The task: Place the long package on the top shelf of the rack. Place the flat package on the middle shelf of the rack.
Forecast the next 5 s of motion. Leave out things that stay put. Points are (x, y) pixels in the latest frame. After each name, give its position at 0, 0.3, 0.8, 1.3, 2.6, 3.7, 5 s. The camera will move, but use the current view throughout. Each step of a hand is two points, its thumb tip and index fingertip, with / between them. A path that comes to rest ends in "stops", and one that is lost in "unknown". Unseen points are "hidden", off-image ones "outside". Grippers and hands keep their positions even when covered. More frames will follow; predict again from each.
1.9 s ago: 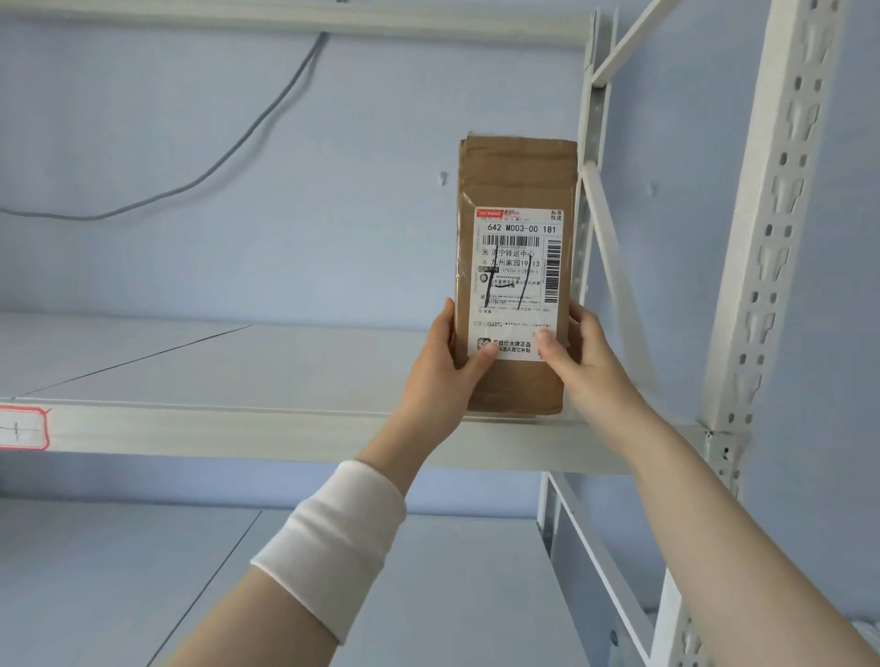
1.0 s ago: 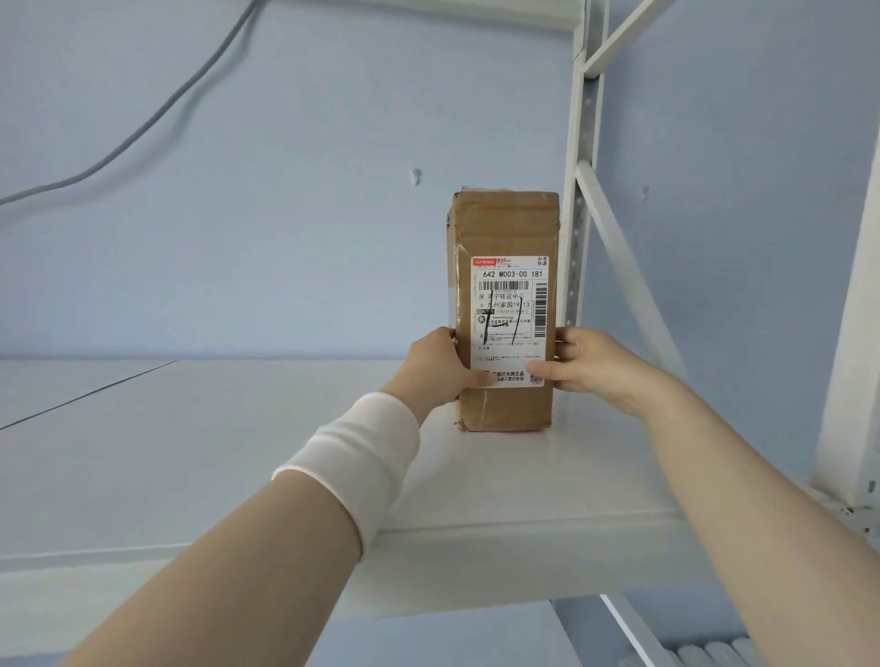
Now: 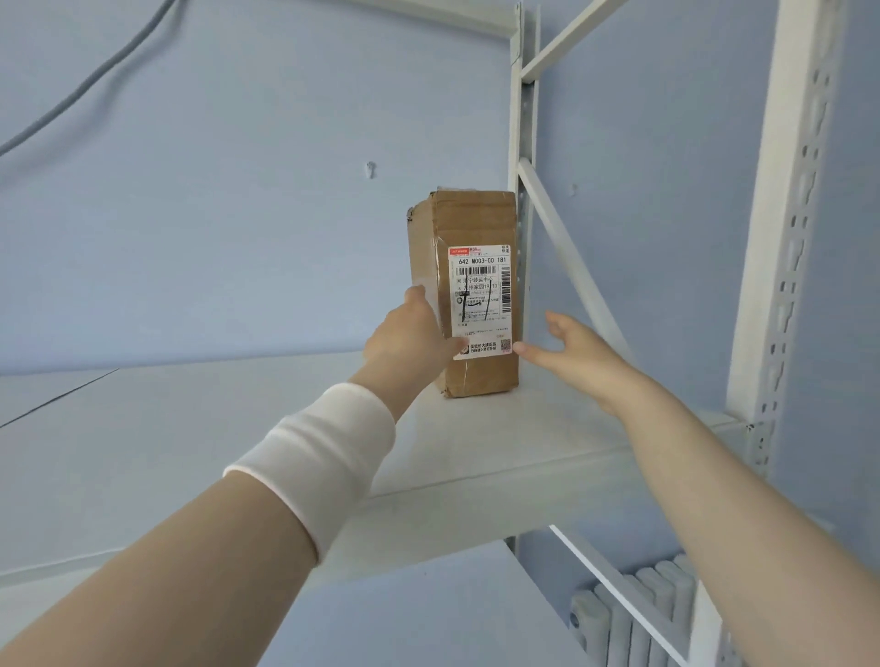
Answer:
left hand: (463, 335)/(418, 291) (492, 349)/(470, 288) outside outside outside unknown
right hand: (513, 344)/(537, 309) (550, 366)/(585, 311) outside outside unknown

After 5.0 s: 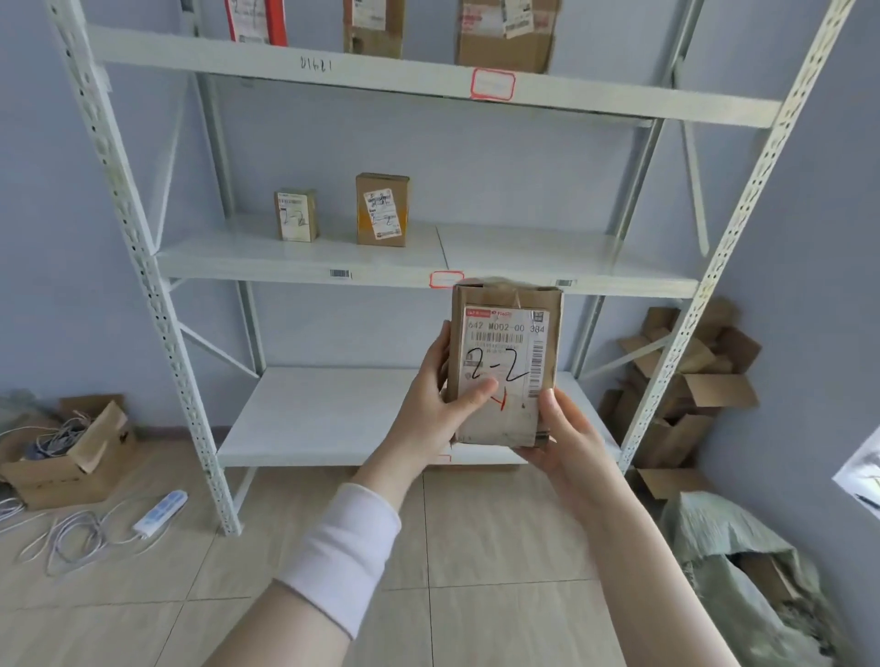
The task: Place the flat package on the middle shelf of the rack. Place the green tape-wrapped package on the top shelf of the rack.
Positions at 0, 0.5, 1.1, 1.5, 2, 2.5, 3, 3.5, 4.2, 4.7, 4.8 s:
flat SukGarden cardboard package: (503, 362) (519, 236) (503, 230) (495, 224) (486, 219) (486, 217) (489, 220) (489, 220) hidden hidden hidden
left hand: (501, 380)/(459, 327) (507, 273)/(481, 211) (495, 257)/(476, 219) (491, 251)/(470, 223) (483, 249)/(466, 225) (482, 250)/(470, 229) (481, 254)/(457, 235) (447, 293)/(432, 274) (397, 547)/(363, 542) outside outside
right hand: (541, 393)/(517, 374) (537, 247)/(522, 248) (516, 240)/(505, 240) (508, 242)/(501, 238) (498, 246)/(496, 242) (499, 247)/(496, 241) (500, 247)/(507, 241) (472, 287)/(474, 268) (420, 516)/(393, 496) outside outside

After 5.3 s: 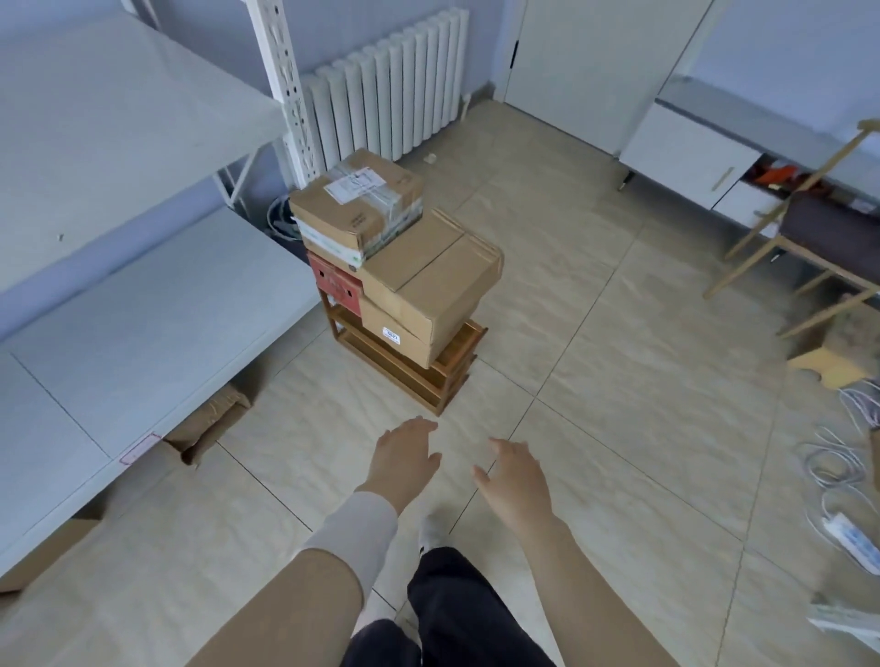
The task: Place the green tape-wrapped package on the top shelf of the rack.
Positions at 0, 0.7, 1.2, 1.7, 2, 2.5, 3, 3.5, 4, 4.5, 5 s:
green tape-wrapped cardboard package: (356, 204) (356, 204) (356, 204) (364, 200) (363, 186) (371, 162) (372, 184) (307, 231) (240, 145) hidden hidden
left hand: (439, 444)/(437, 412) (330, 245)/(329, 231) (314, 189)/(305, 182) (319, 192)/(311, 199) (317, 180)/(310, 179) (324, 163)/(311, 166) (336, 216)/(317, 214) (271, 281)/(242, 287) (206, 256)/(142, 255) unknown
right hand: (474, 460)/(490, 432) (358, 256)/(379, 254) (367, 209)/(388, 228) (365, 221)/(379, 234) (370, 219)/(378, 227) (391, 199)/(395, 201) (421, 204)/(428, 203) (377, 234)/(376, 233) (365, 156)/(348, 138) outside unknown

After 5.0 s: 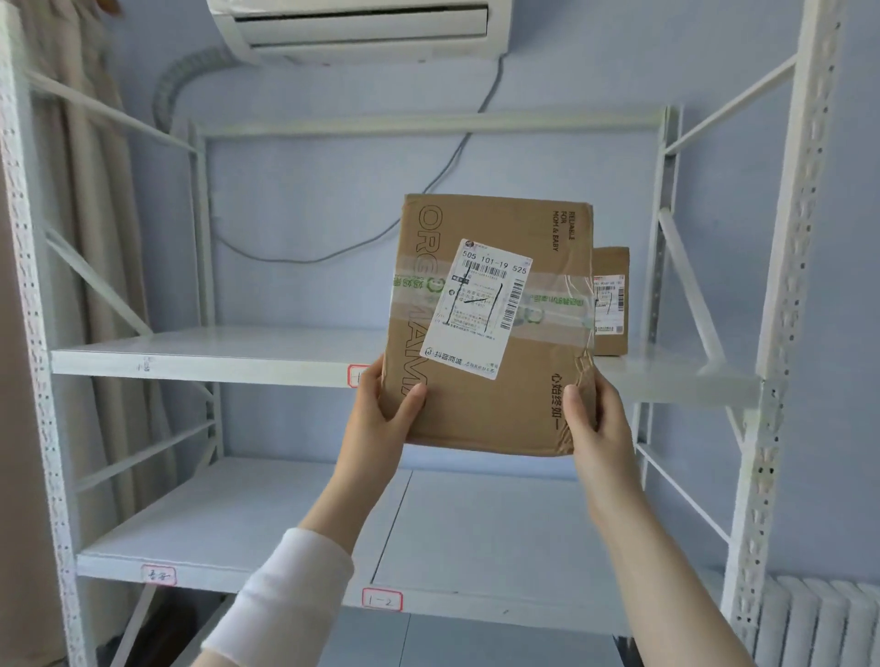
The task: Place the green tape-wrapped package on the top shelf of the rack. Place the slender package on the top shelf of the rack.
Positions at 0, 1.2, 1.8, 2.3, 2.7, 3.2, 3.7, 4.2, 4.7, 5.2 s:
green tape-wrapped cardboard package: (491, 323) (486, 294) stops
left hand: (421, 383)/(402, 352) (454, 335)/(439, 321) (460, 331)/(444, 321) (460, 330)/(445, 319) (458, 327)/(438, 316) (472, 343)/(471, 323) (632, 453)/(644, 430) outside outside outside
right hand: (567, 386)/(576, 359) (515, 333)/(526, 320) (512, 329)/(522, 323) (511, 326)/(522, 321) (511, 324)/(538, 314) (503, 350)/(529, 330) (660, 489)/(691, 467) outside outside outside

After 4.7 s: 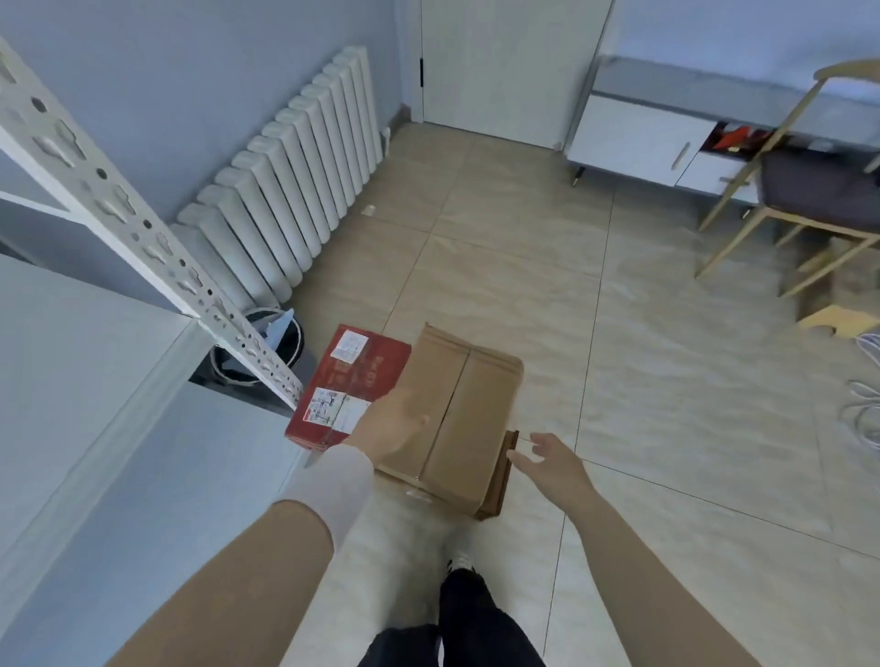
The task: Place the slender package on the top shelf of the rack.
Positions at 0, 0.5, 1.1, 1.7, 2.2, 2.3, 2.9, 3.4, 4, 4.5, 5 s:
slender plain brown package with loose flap: (451, 417) (449, 411) (474, 404) (474, 349) (502, 335) (501, 348) (440, 504) outside hidden hidden hidden
left hand: (426, 415)/(413, 395) (407, 396)/(383, 388) (437, 387)/(428, 355) (446, 343)/(425, 306) (511, 382)/(463, 315) (506, 375)/(465, 328) (428, 552)/(402, 511) outside unknown
right hand: (507, 450)/(528, 435) (491, 436)/(507, 440) (493, 422)/(501, 436) (508, 362)/(512, 382) (497, 351)/(501, 332) (509, 366)/(510, 342) (483, 504)/(465, 480) outside unknown

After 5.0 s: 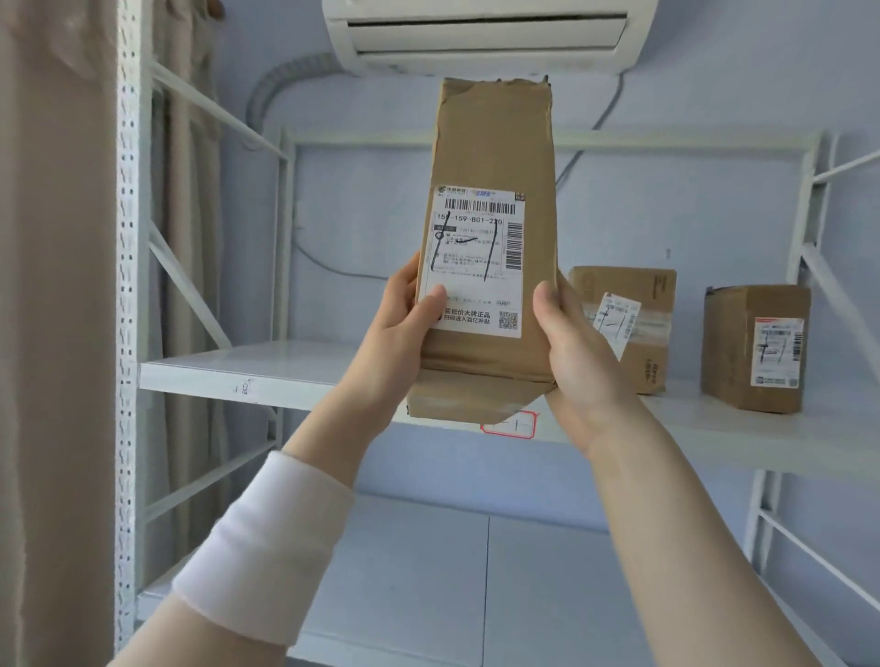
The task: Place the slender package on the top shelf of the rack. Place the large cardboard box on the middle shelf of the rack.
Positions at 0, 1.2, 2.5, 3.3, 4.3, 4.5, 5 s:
slender plain brown package with loose flap: (487, 241) (472, 304) (469, 303) (469, 303) hidden hidden hidden
left hand: (441, 286)/(441, 251) (449, 355)/(442, 331) (447, 355)/(437, 338) (544, 433)/(556, 404) outside outside outside
right hand: (537, 275)/(523, 246) (476, 357)/(475, 348) (487, 355)/(515, 344) (577, 444)/(591, 419) outside outside outside

